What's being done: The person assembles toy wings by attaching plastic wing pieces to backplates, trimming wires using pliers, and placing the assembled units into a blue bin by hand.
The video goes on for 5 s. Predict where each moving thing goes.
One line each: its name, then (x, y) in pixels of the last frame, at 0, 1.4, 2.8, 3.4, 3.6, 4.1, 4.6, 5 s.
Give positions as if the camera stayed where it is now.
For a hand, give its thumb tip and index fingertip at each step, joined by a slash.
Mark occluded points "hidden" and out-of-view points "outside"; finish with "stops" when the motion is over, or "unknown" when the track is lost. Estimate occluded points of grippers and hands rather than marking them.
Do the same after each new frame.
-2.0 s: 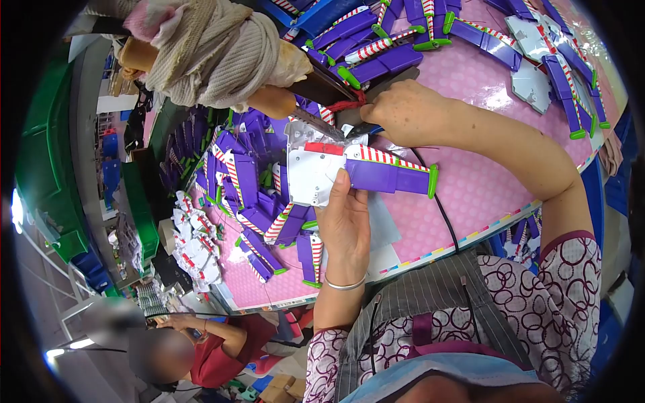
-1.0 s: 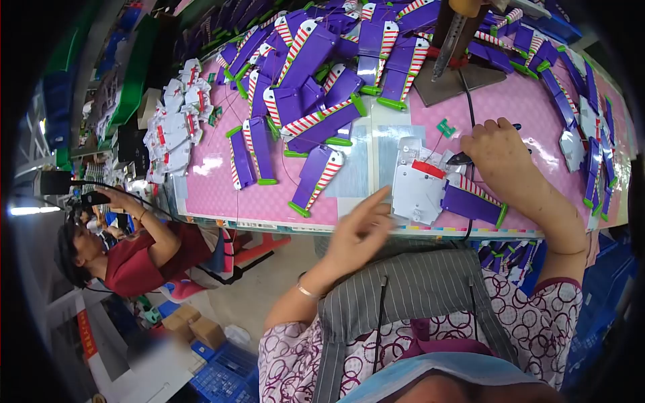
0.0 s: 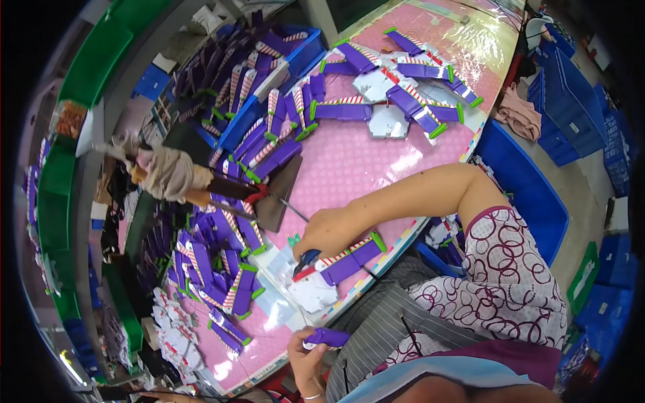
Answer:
blue-handled cutting pliers: (307, 259) (312, 261) (312, 250) (297, 259) (299, 256) (286, 221) (283, 214) hidden
white backplate with attached purple wing: (312, 289) (323, 293) (309, 293) (316, 288) (311, 289) (281, 260) (272, 253) (271, 253)
purple wing with striped edge: (326, 339) (302, 310) (280, 307) (276, 293) (271, 291) (241, 253) (231, 241) (230, 241)
left hand: (323, 345)/(313, 331) (298, 301)/(292, 299) (292, 318)/(301, 309) (293, 291)/(294, 276) (287, 289)/(289, 275) (247, 258)/(260, 243) (236, 254)/(253, 234) (235, 255)/(251, 233)
right hand: (322, 259)/(305, 258) (326, 265)/(311, 264) (314, 264)/(296, 261) (306, 244)/(300, 241) (307, 243)/(303, 240) (298, 216)/(293, 210) stops

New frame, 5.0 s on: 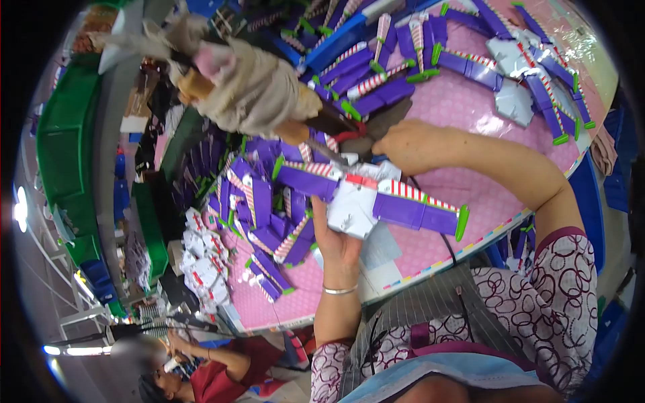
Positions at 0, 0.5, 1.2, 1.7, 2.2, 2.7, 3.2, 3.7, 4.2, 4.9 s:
blue-handled cutting pliers: hidden hidden hidden hidden hidden hidden hidden (405, 213) (420, 231) (417, 226)
white backplate with attached purple wing: (355, 201) (355, 203) (357, 206) (415, 265) (413, 259) (413, 259) (413, 254) (412, 256) (419, 275) (413, 271)
purple wing with striped edge: (306, 178) (306, 182) (313, 193) (367, 255) (367, 254) (366, 256) (362, 249) (361, 255) (361, 280) (356, 269)
left hand: (312, 197)/(335, 173) (310, 206)/(338, 177) (322, 209)/(341, 183) (382, 275)/(393, 258) (387, 259)/(398, 243) (405, 257)/(418, 239) (388, 268)/(400, 249) (397, 271)/(402, 247) (410, 293)/(399, 260) (388, 269)/(388, 248)
right hand: (392, 170)/(388, 157) (390, 170)/(386, 159) (395, 174)/(388, 163) (430, 226)/(437, 211) (429, 222)/(434, 211) (432, 223)/(432, 210) (430, 223)/(430, 211) (430, 221)/(433, 212) (438, 240)/(426, 231) (439, 224)/(430, 218)

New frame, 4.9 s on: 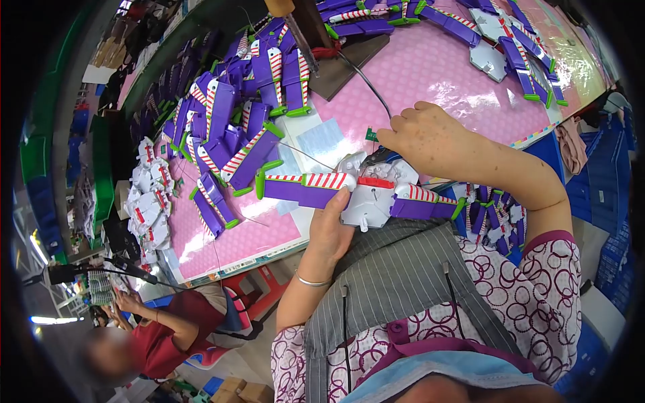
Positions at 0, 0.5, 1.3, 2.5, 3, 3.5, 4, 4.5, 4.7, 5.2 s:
blue-handled cutting pliers: (379, 157) (384, 133) (387, 106) stops
white backplate with attached purple wing: (371, 199) (371, 201) (502, 199) hidden hidden hidden hidden hidden hidden hidden
purple wing with striped edge: (304, 188) (302, 183) (478, 162) hidden hidden hidden hidden hidden hidden hidden
bunch of assembled toy wing units: (504, 40) (504, 40) (504, 40) (504, 40) (502, 26) (505, 31) (503, 33) (499, 27) (498, 30) (531, 68)
left hand: (342, 191)/(344, 171) (338, 188)/(351, 172) (489, 216)/(480, 169) (503, 122)/(532, 97) (498, 70)/(523, 37) (507, 74)/(529, 49) (503, 73)/(526, 49) (501, 60)/(525, 42) (503, 59)/(522, 38) (542, 117)/(567, 111)
right hand: (405, 147)/(395, 138) (394, 143)/(387, 109) (511, 208)/(520, 181) (560, 59)/(558, 52) (553, 51)/(558, 53) (547, 65)/(543, 60) (543, 63)/(540, 51) (539, 61)/(526, 55) (529, 64)/(519, 57) (550, 130)/(544, 110)

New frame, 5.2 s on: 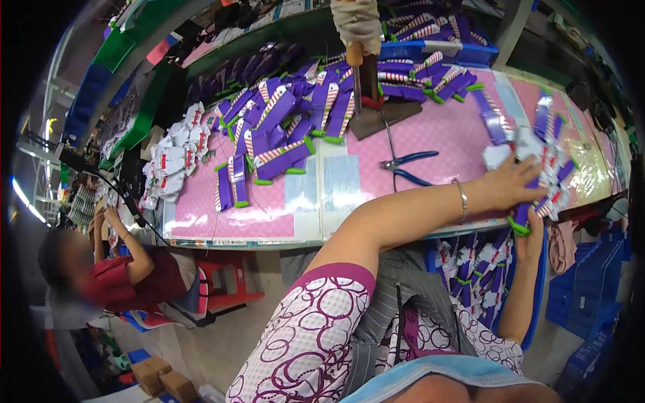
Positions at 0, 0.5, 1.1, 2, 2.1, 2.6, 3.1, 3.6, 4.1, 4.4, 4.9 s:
blue-handled cutting pliers: (405, 166) (405, 166) (405, 166) (405, 166) (405, 166) (406, 172) (441, 163) (449, 136) (454, 86) (459, 94) (501, 84)
bunch of assembled toy wing units: (526, 159) (506, 302) (475, 270) hidden hidden hidden hidden hidden hidden hidden hidden
white backplate with red stripe: hidden hidden hidden hidden hidden (187, 129) (181, 139) (339, 190) (345, 170) (345, 165) (247, 168)
left hand: (524, 198)/(545, 193) (436, 299)/(446, 302) (428, 278)/(438, 268) (337, 258)/(345, 238) (305, 240)/(310, 221) (204, 135)/(198, 122) (197, 135)/(184, 125) (312, 211)/(316, 203) (332, 208)/(342, 191) (343, 207)/(349, 191) (365, 173)/(363, 155)
right hand: (530, 211)/(530, 196) (487, 331)/(492, 323) (475, 283)/(472, 278) (523, 243)/(532, 239) (534, 243)/(542, 238) (401, 180)/(391, 155) (427, 158)/(429, 125) (431, 121)/(429, 118) (451, 82)/(451, 72) (456, 90)/(460, 82) (494, 56)/(483, 56)

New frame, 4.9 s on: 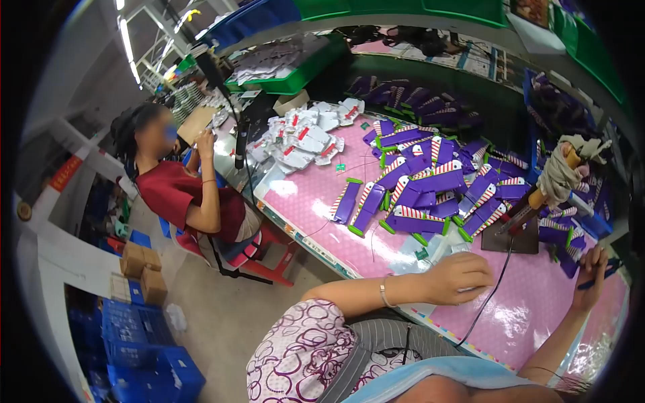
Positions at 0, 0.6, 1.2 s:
blue-handled cutting pliers: (597, 275) (545, 279) (558, 290)
white backplate with red stripe: (443, 254) (443, 254) (460, 257)
purple wing with striped edge: (572, 262) (509, 322) (527, 327)
left hand: (480, 293)/(491, 281) (504, 316)/(520, 301) (468, 312)/(484, 298)
right hand: (608, 255)/(602, 251) (526, 278)/(523, 274) (544, 290)/(533, 297)

